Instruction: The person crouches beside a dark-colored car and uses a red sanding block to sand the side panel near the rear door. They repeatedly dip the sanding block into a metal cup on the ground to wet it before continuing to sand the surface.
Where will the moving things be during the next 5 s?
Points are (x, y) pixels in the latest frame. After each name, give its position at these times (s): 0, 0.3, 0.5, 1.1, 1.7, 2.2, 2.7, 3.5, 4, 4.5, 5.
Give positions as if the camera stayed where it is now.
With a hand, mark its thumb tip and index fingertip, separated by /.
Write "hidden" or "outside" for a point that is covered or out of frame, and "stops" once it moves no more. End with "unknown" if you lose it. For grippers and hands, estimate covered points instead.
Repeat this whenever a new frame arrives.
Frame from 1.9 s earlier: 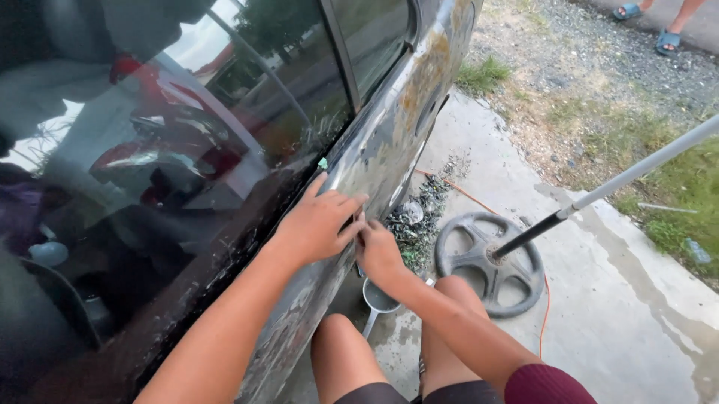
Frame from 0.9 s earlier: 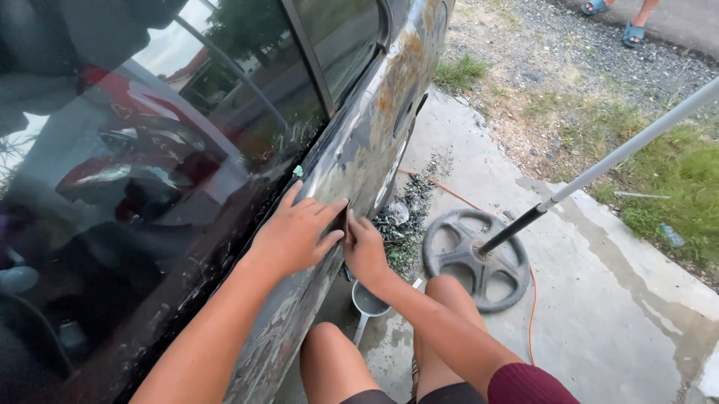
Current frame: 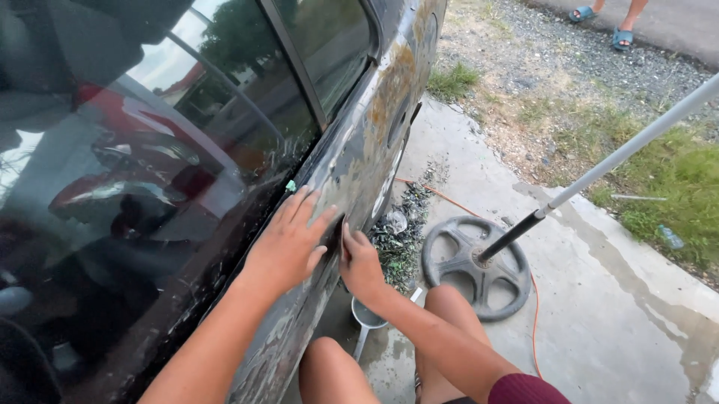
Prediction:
red sandpaper sheet: (340, 238) (340, 236) (333, 242) (393, 219) (325, 253) (336, 245) (330, 244) (387, 249) (368, 322) (368, 321) (376, 304)
left hand: (322, 251)/(331, 210) (318, 250)/(331, 212) (315, 247)/(329, 211) (317, 247)/(328, 211) (314, 240)/(325, 204) (327, 240)/(330, 206) (328, 240)/(334, 205) (317, 242)/(322, 205) (319, 247)/(310, 211) (292, 269)/(280, 232) (314, 243)/(312, 208)
right hand: (344, 248)/(341, 223) (343, 244)/(340, 220) (336, 251)/(332, 232) (389, 216)/(395, 203) (332, 266)/(321, 246) (336, 256)/(335, 235) (331, 254)/(330, 232) (389, 243)/(388, 238) (369, 317)/(367, 317) (366, 323)/(366, 314) (380, 303)/(377, 306)

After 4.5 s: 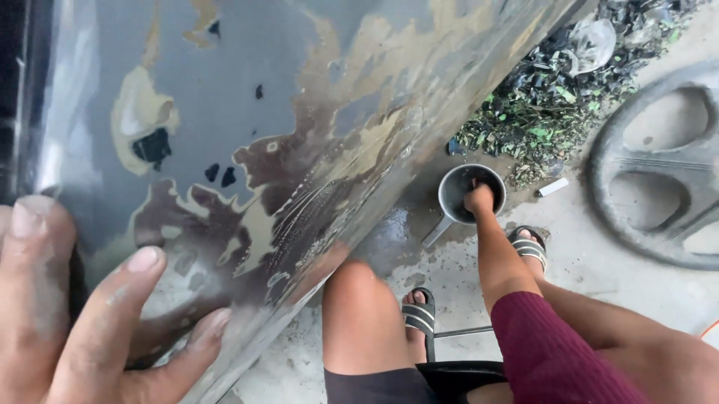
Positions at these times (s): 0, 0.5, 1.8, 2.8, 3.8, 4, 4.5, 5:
red sandpaper sheet: (473, 191) (483, 192) (333, 229) (322, 244) (322, 233) (339, 202) (335, 215) (335, 231)
left hand: (203, 307)/(133, 256) (204, 317)/(153, 251) outside (208, 258)/(242, 224) (232, 280)/(216, 265) (232, 262)/(222, 247) (234, 248)/(222, 231) (222, 256)/(213, 247)
right hand: (469, 195)/(475, 181) (490, 194)/(485, 195) (350, 250)/(337, 200) (352, 266)/(335, 219) (346, 264)/(338, 211) (359, 227)/(363, 168) (362, 251)/(356, 192) (365, 259)/(358, 209)

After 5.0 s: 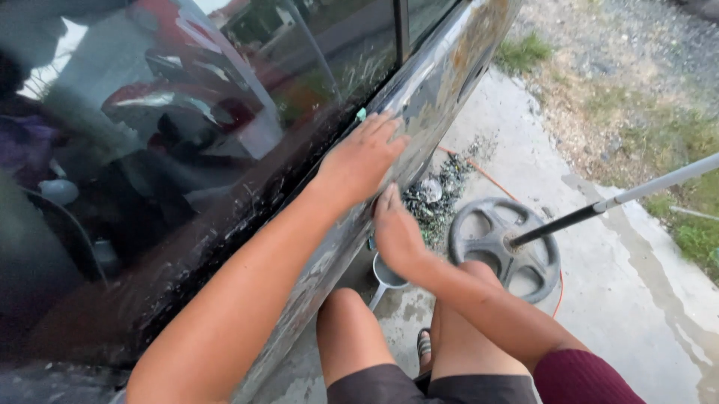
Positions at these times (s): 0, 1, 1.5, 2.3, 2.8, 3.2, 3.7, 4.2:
red sandpaper sheet: (376, 204) (396, 184) (386, 200) (399, 177) (383, 200) (410, 168) (423, 190) (384, 213)
right hand: (391, 219)/(392, 187) (415, 223)/(403, 164) (405, 238)/(390, 185) (396, 194)/(400, 165) (385, 213)/(381, 187) (413, 172)/(410, 149) (431, 178)/(428, 164) (382, 189)/(391, 198)

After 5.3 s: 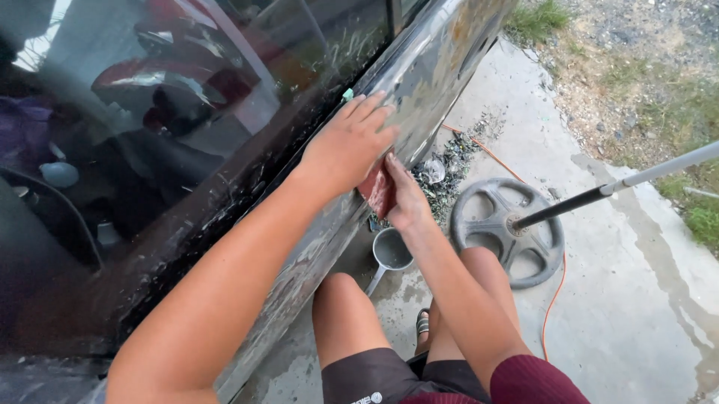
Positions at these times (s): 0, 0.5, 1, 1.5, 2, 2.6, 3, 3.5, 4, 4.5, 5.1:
red sandpaper sheet: (377, 187) (379, 185) (420, 154) (412, 256) (431, 255) (447, 239) (480, 230) (459, 229) (433, 239) (422, 205) (381, 180)
left hand: (375, 151)/(395, 127) (375, 149)/(394, 130) (382, 161)/(396, 113) (385, 188)/(405, 95) (390, 172)/(398, 92) (389, 176)/(401, 94) (393, 164)/(400, 94) (394, 162)/(401, 93) (395, 151)/(403, 93) (383, 156)/(400, 103) (383, 143)/(404, 102)
right hand: (382, 150)/(381, 160) (385, 150)/(375, 165) (434, 130)/(424, 135) (427, 244)/(416, 239) (446, 246)/(435, 238) (463, 236)/(451, 226) (518, 202)/(468, 207) (472, 208)/(453, 205) (443, 227)/(431, 225) (417, 204)/(413, 207) (383, 202)/(377, 178)

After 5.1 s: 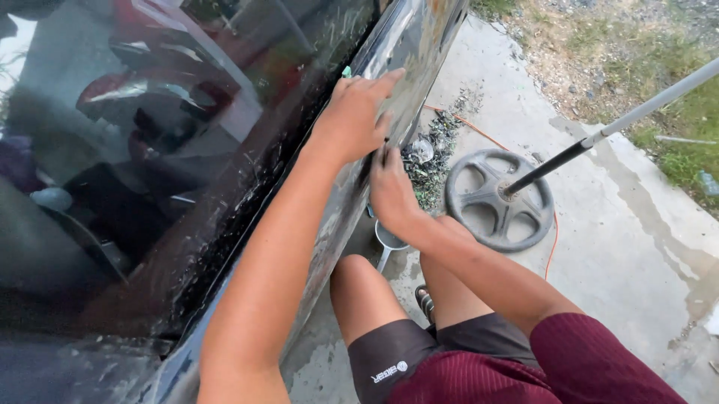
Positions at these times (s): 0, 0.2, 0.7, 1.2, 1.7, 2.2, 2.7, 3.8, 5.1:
red sandpaper sheet: (383, 155) (391, 148) (390, 132) (401, 123) (444, 201) (462, 210) (486, 205) (458, 191) (420, 83)
left hand: (387, 114)/(402, 72) (390, 117)/(405, 73) (370, 116)/(402, 75) (375, 124)/(402, 69) (386, 158)/(398, 71) (395, 144)/(407, 55) (415, 102)/(431, 16) (375, 176)/(392, 118) (380, 167)/(386, 119)
right hand: (388, 176)/(379, 154) (394, 168)/(386, 136) (392, 153)/(389, 129) (396, 132)/(404, 108) (454, 190)/(446, 182) (471, 197)/(461, 192) (495, 194)/(488, 187) (450, 192)/(455, 197) (419, 94)/(413, 64)

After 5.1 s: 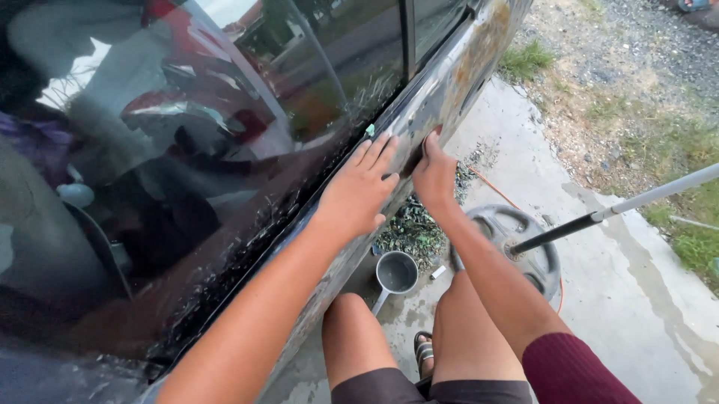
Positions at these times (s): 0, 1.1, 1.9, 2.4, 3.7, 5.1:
red sandpaper sheet: (430, 144) (419, 156) (399, 180) (457, 163) (409, 171) (409, 162)
left hand: (381, 219)/(392, 176) (384, 211)/(396, 170) (401, 212)/(400, 159) (398, 207)/(396, 155) (405, 207)/(398, 157) (397, 201)/(401, 156)
right hand: (428, 154)/(425, 127) (414, 178)/(421, 145) (382, 205)/(389, 171) (467, 164)/(472, 149) (406, 187)/(407, 163) (405, 181)/(400, 165)

